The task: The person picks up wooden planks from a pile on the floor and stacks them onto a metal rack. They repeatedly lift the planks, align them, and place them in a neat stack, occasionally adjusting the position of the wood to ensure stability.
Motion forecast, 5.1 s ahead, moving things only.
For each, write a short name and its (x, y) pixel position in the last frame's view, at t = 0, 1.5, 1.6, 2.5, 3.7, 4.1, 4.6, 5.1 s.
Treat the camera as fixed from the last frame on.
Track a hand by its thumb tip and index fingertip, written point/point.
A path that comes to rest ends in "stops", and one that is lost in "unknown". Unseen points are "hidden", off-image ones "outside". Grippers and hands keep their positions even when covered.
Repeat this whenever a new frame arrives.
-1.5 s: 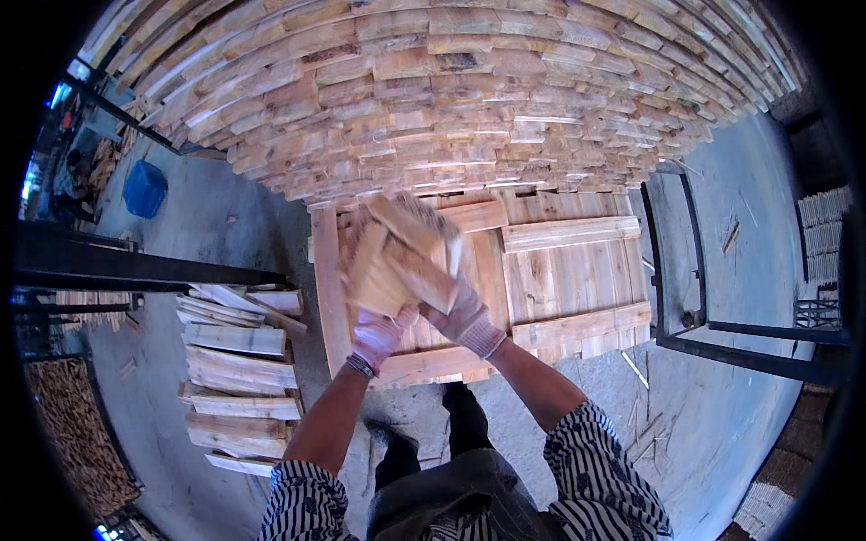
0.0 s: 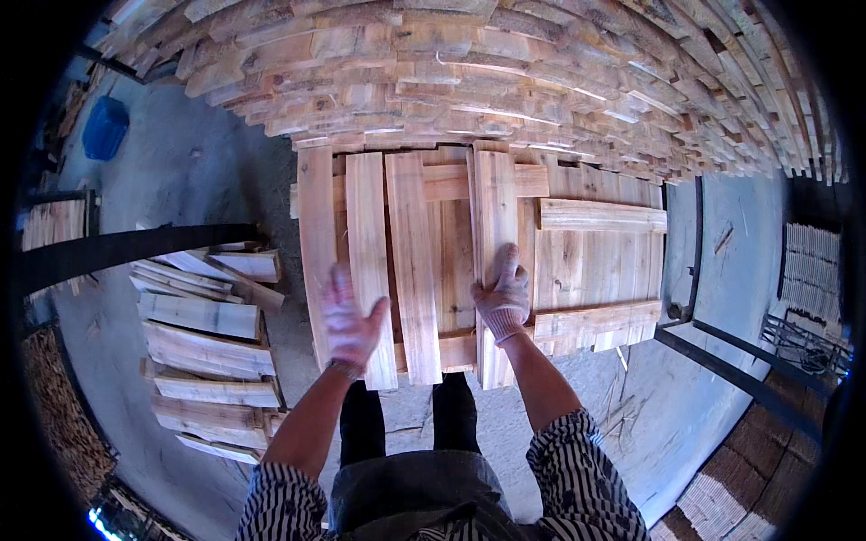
bundle of wooden planks: (426, 264) (376, 261) stops
bundle of wooden planks: (200, 316) (200, 316) (200, 316) (182, 341) (272, 397) (480, 328) (608, 273) (595, 268)
left hand: (372, 295)/(325, 264) (335, 308)/(322, 285) (337, 319)/(320, 292) (221, 365)/(232, 368) (279, 414)/(284, 393) (465, 363)/(432, 337) (600, 293)/(572, 265) (584, 280)/(531, 252)
right hand: (474, 287)/(512, 250) (344, 303)/(352, 272) (310, 311)/(319, 285) (241, 377)/(254, 344) (272, 437)/(291, 373) (498, 381)/(512, 320) (615, 301)/(636, 279) (594, 303)/(619, 278)

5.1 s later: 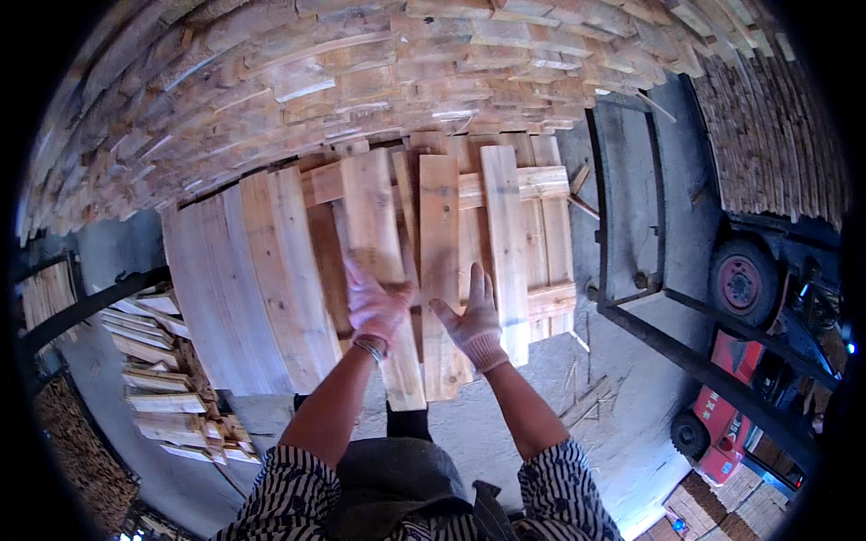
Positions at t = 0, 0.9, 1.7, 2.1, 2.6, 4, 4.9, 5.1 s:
bundle of wooden planks: (419, 264) (392, 259) (409, 250) (394, 245) stops
bundle of wooden planks: hidden hidden hidden hidden (128, 366) (126, 379) (123, 423) (88, 417)
left hand: (413, 279)/(346, 257) (332, 297)/(277, 260) (333, 302)/(279, 263) (357, 284)/(307, 246) (304, 305)/(284, 262) (167, 406)/(174, 397) (193, 445)/(188, 417) (200, 425)/(177, 392)
right hand: (434, 304)/(478, 266) (415, 270)/(458, 234) (450, 255)/(478, 217) (512, 239)/(522, 222) (346, 290)/(355, 260) (172, 405)/(175, 375) (217, 449)/(194, 390) (220, 449)/(185, 409)

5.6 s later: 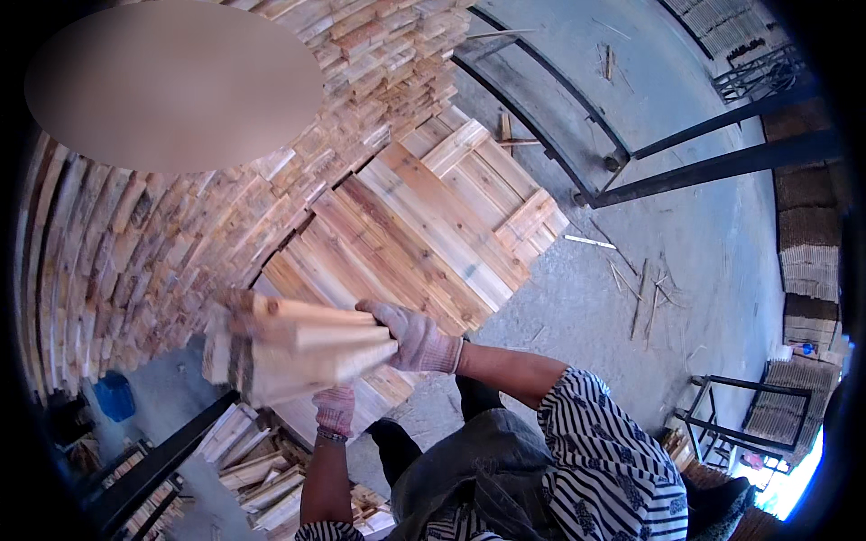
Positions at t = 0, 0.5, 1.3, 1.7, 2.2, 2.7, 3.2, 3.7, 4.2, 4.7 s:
bundle of wooden planks: (304, 345) (413, 271) (456, 185) (474, 179) (496, 181) (481, 183) stops
wooden plank: hidden hidden hidden hidden hidden (409, 301) (363, 367) (374, 456) (403, 444) (361, 442)
pale wooden plank: hidden hidden hidden hidden hidden (420, 286) (518, 290) (504, 298) (532, 305) (533, 295)
wooden plank: hidden hidden hidden hidden hidden hidden (363, 366) (372, 455) (404, 443) (363, 440)
left hand: (352, 383)/(338, 367) (397, 289)/(374, 290) (392, 303)/(338, 318) (383, 308)/(338, 319) (395, 301)/(351, 308) (433, 299)/(404, 285) (379, 369)/(374, 356) (363, 458)/(364, 453) (391, 446)/(393, 438) (368, 429)/(352, 430)
right hand: (375, 352)/(366, 305) (456, 265)/(466, 228) (468, 213)/(469, 179) (486, 197)/(482, 171) (493, 174)/(498, 152) (423, 287)/(415, 283) (518, 284)/(505, 284) (521, 261)/(502, 266) (550, 255)/(537, 276) (498, 243)/(513, 205)

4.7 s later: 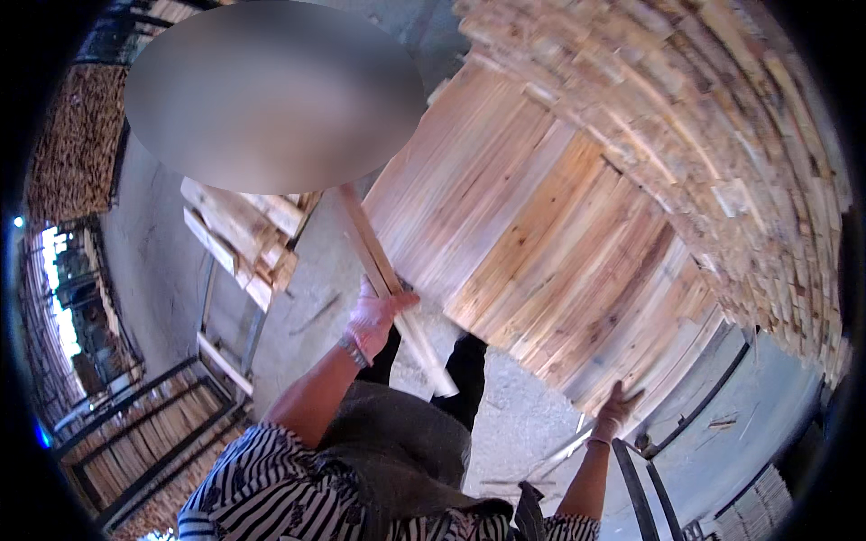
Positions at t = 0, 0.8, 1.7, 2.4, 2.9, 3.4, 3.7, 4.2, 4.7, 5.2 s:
wooden plank: (392, 291) (531, 155) (542, 143) stops
pale wooden plank: (582, 440) (597, 358) (667, 273) stops
wooden plank: (392, 291) (533, 154) (538, 139) (262, 242) (224, 292) (238, 215) (331, 258) (438, 285) stops
yellowish wooden plank: hidden hidden (250, 189) (250, 189) (255, 180) (266, 172) (495, 257) (577, 334) (582, 353) (573, 386)
left hand: (413, 298)/(397, 270) (554, 160)/(554, 153) (561, 157)/(575, 144) (266, 233)/(262, 229) (220, 278)/(227, 279) (236, 234)/(239, 209) (333, 290)/(330, 222) (464, 303)/(481, 291) (441, 297)/(463, 282) (456, 305)/(468, 287)
right hand: (615, 391)/(642, 395) (576, 393)/(609, 372) (640, 307)/(653, 281) (393, 234)/(401, 220) (297, 225)/(285, 199) (273, 333)/(306, 291) (492, 312)/(478, 297) (570, 380)/(608, 357) (580, 387)/(605, 358) (584, 399)/(593, 374)

